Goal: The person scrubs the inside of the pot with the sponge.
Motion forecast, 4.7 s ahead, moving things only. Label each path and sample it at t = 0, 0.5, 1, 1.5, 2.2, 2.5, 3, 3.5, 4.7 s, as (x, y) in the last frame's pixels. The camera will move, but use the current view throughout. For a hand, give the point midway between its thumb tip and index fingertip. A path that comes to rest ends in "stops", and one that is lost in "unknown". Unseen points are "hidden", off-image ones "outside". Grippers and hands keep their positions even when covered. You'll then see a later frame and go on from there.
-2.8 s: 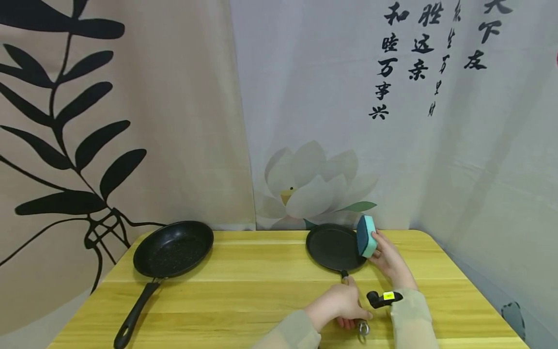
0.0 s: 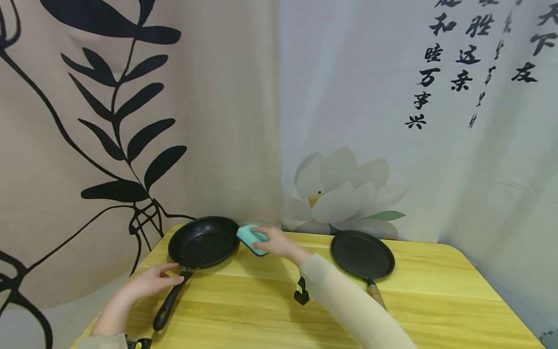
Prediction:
black frying pan with black handle: (204, 243) (205, 243) (212, 244) (238, 246) (278, 250) (286, 249) stops
turquoise sponge: (253, 239) (242, 246) (247, 247) (273, 249) (314, 253) (323, 250) (326, 248) (321, 248) (309, 259)
left hand: (177, 271) (179, 279) (187, 281) (217, 285) (262, 289) (276, 289) (282, 290) stops
right hand: (245, 236) (234, 245) (240, 247) (265, 251) (306, 253) (315, 251) (319, 249) (314, 248) (298, 258)

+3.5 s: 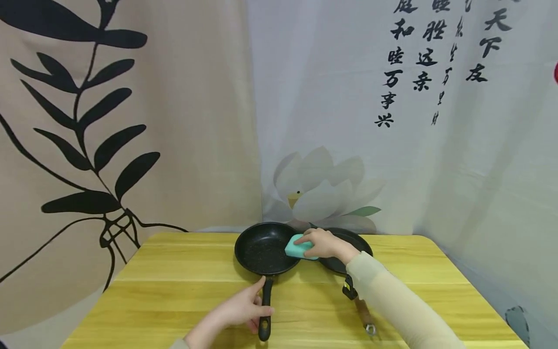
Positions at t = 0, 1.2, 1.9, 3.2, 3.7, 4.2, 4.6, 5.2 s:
turquoise sponge: (301, 247) (289, 259) (288, 260) (276, 261) (266, 260) (258, 257) (255, 254) (253, 248)
right hand: (294, 248) (278, 259) (276, 261) (261, 260) (251, 254) (245, 250) (243, 247) (241, 240)

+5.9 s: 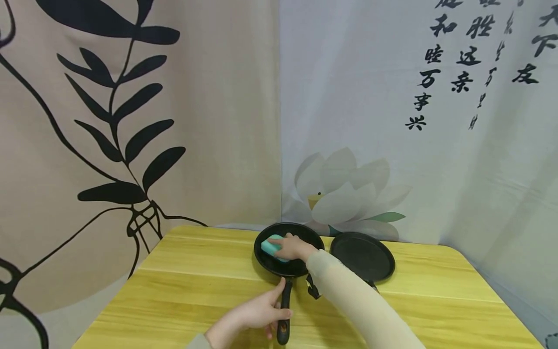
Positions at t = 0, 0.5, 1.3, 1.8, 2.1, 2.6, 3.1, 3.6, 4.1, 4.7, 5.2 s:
turquoise sponge: (276, 247) (280, 241) (294, 237) (302, 236) (306, 236) (309, 237) (314, 243) (316, 250) (318, 256) (320, 260) (317, 262)
right hand: (266, 247) (272, 243) (286, 240) (294, 241) (298, 241) (303, 242) (310, 247) (310, 255) (307, 259) (307, 264) (301, 268)

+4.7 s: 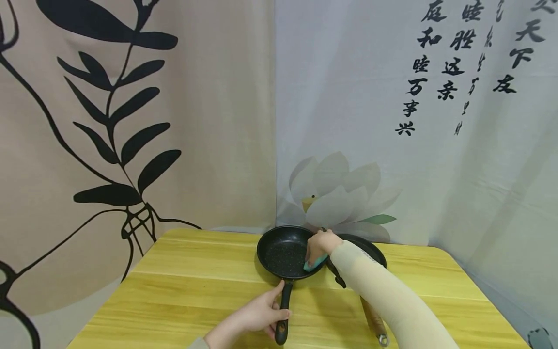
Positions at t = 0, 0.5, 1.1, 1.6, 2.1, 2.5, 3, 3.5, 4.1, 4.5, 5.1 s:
turquoise sponge: (314, 261) (312, 263) (305, 266) (301, 267) (297, 267) (291, 268) (284, 267) (277, 264) (268, 259) stops
right hand: (302, 265) (296, 269) (286, 269) (281, 268) (279, 269) (273, 268) (265, 265) (261, 260) (253, 252) (253, 251) (259, 257)

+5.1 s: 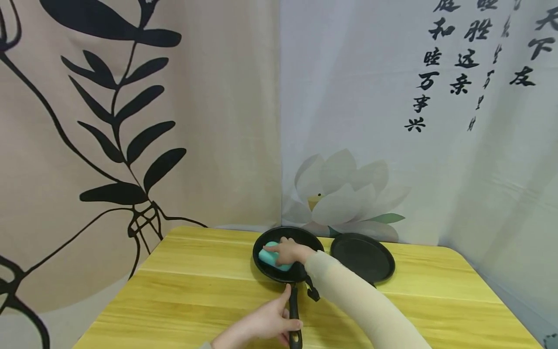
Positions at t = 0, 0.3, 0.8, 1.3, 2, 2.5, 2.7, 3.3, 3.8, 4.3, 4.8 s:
turquoise sponge: (276, 257) (277, 255) (279, 255) (283, 251) (291, 250) (298, 252) (299, 253) (299, 260) (293, 263) (288, 263) (281, 262)
right hand: (264, 256) (265, 255) (267, 254) (269, 250) (279, 246) (285, 248) (286, 250) (284, 256) (279, 261) (274, 263) (267, 260)

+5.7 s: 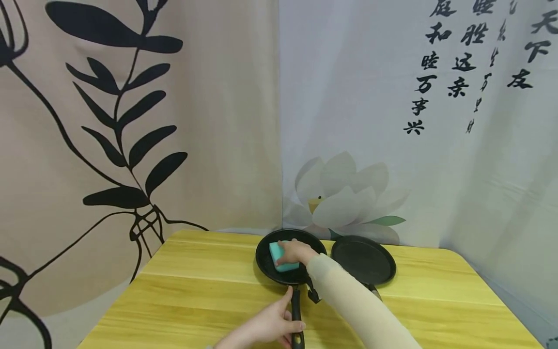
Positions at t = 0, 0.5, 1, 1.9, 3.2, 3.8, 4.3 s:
turquoise sponge: (283, 256) (292, 254) (298, 255) (301, 259) (303, 245) (320, 234) (341, 230)
right hand: (271, 252) (280, 249) (286, 251) (288, 256) (292, 243) (310, 231) (331, 227)

